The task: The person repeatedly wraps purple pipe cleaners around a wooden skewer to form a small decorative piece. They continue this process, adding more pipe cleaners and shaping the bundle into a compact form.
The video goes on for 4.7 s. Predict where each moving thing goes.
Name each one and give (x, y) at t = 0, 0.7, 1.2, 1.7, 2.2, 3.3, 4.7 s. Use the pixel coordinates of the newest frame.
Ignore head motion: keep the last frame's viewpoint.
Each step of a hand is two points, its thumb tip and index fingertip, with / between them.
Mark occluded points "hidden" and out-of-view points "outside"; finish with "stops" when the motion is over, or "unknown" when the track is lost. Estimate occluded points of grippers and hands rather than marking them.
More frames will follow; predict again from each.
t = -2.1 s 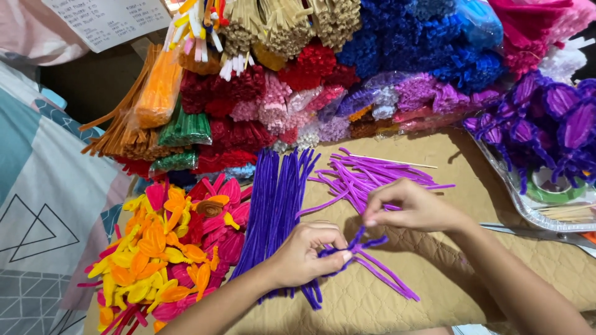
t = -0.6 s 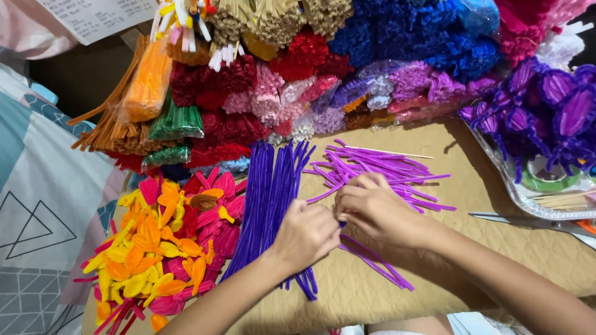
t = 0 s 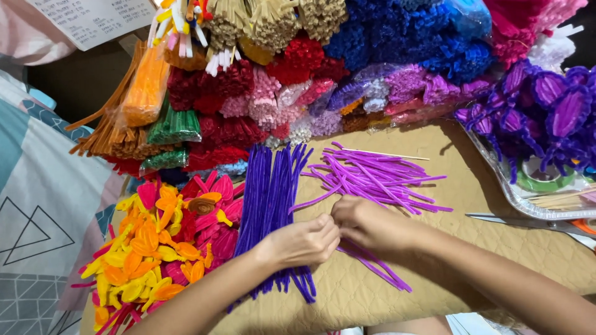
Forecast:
purple pipe cleaner petal with dark rim: (340, 203) (345, 170) (352, 187) (354, 187) (343, 175) hidden hidden
left hand: (333, 236)/(331, 233) (352, 185)/(344, 189) (352, 200)/(349, 204) (356, 204)/(353, 207) (344, 189)/(345, 192) (316, 177)/(321, 172) (310, 177)/(315, 170)
right hand: (337, 234)/(341, 234) (352, 188)/(352, 187) (367, 181)/(364, 181) (364, 181)/(363, 178) (352, 194)/(353, 196) outside/(585, 85) (375, 170)/(375, 167)

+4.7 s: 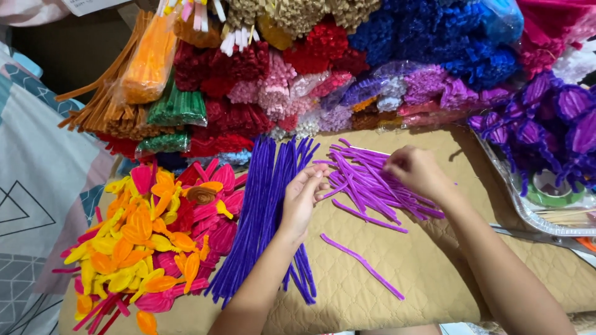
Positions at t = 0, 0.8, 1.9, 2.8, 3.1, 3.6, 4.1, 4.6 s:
light purple pipe cleaner: (326, 166) (333, 187) (316, 174) (357, 204) (359, 208) (337, 180) stops
left hand: (321, 174)/(326, 167) (320, 170)/(323, 165) (276, 156)/(281, 148) (354, 192)/(351, 183) (359, 194)/(356, 186) (317, 171)/(318, 170) (317, 173)/(317, 174) (351, 183)/(348, 179)
right hand: (386, 172)/(386, 168) (349, 219)/(350, 209) (353, 195)/(349, 198) (361, 191)/(367, 157) (360, 195)/(355, 177) (350, 195)/(352, 178) (357, 193)/(352, 186) (355, 195)/(350, 193)

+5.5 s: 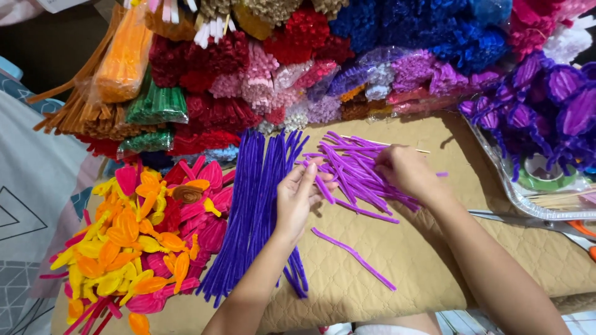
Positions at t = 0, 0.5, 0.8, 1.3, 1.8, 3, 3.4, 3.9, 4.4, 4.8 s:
light purple pipe cleaner: (321, 184) (308, 183) (304, 186) (295, 183) (295, 186) (258, 183) (248, 180) (270, 188) (271, 183) (309, 191)
light purple pipe cleaner: hidden (369, 139) (336, 181) (328, 186) (327, 180) (312, 173) (300, 172) (320, 172) (339, 166) (352, 200)
left hand: (314, 166)/(321, 160) (330, 172)/(332, 164) (329, 172)/(332, 167) (318, 167)/(322, 165) (328, 173)/(325, 166) (280, 159)/(280, 156) (270, 155)/(270, 154) (293, 165)/(291, 164) (297, 162)/(294, 159) (346, 185)/(342, 181)
right hand: (379, 171)/(377, 167) (379, 161)/(371, 161) (344, 194)/(341, 183) (337, 203)/(332, 195) (325, 197)/(323, 196) (343, 193)/(338, 193) (364, 163)/(360, 157) (345, 183)/(341, 179) (377, 153)/(372, 139) (357, 189)/(355, 147)

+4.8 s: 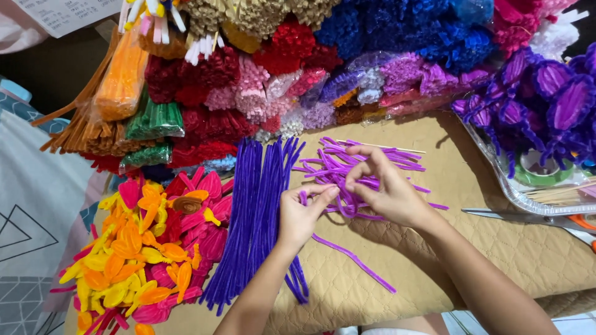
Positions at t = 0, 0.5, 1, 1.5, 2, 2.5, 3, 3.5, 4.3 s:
light purple pipe cleaner: (304, 197) (281, 196) (274, 194) (277, 196) (290, 189) (296, 192) (292, 197) (275, 189) (253, 188)
light purple pipe cleaner: (346, 204) (321, 180) (318, 176) (317, 177) (312, 184) (304, 188) (300, 193) (283, 184) (258, 181)
light purple pipe cleaner: hidden hidden hidden hidden hidden (336, 149) (316, 181) (317, 184) (316, 168)
left hand: (339, 190)/(335, 186) (304, 173)/(304, 172) (295, 173)/(298, 172) (299, 175)/(299, 175) (298, 169)/(315, 165) (320, 176)/(323, 167) (325, 179)/(324, 175) (303, 171)/(306, 168) (273, 165)/(274, 163)
right hand: (350, 193)/(346, 152) (331, 195)/(334, 176) (335, 187)/(334, 180) (337, 186)/(335, 183) (368, 164)/(368, 157) (360, 171)/(354, 168) (328, 205)/(324, 195) (332, 201)/(330, 199) (361, 175)/(355, 170)

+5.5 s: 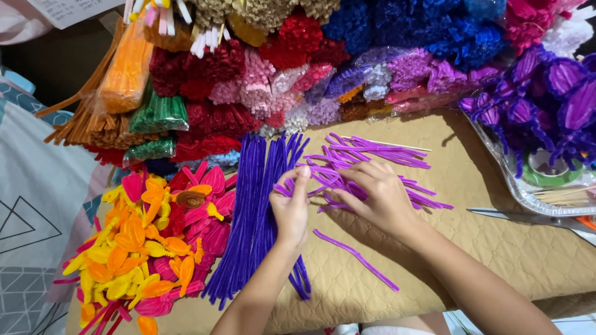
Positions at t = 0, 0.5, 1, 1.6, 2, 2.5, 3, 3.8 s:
light purple pipe cleaner: (281, 190) (276, 191) (292, 194) (303, 196) (303, 194) (305, 193) (321, 173) (307, 184)
light purple pipe cleaner: (290, 184) (283, 184) (301, 190) (309, 193) (309, 185) (314, 188) (324, 166) (312, 172)
light purple pipe cleaner: (328, 177) (321, 175) (318, 173) (330, 170) (337, 160) (324, 175) (334, 157) (323, 167)
left hand: (307, 171)/(308, 173) (299, 169)/(303, 171) (328, 179)/(306, 157) (338, 184)/(332, 179) (322, 179)/(332, 174) (309, 173)/(314, 144) (334, 182)/(328, 171) (327, 179)/(328, 180)
right hand: (335, 192)/(339, 172) (338, 187)/(340, 180) (337, 190)/(333, 186) (342, 192)/(338, 189) (346, 181)/(339, 183) (331, 196)/(326, 197) (348, 180)/(345, 182) (335, 187)/(333, 189)

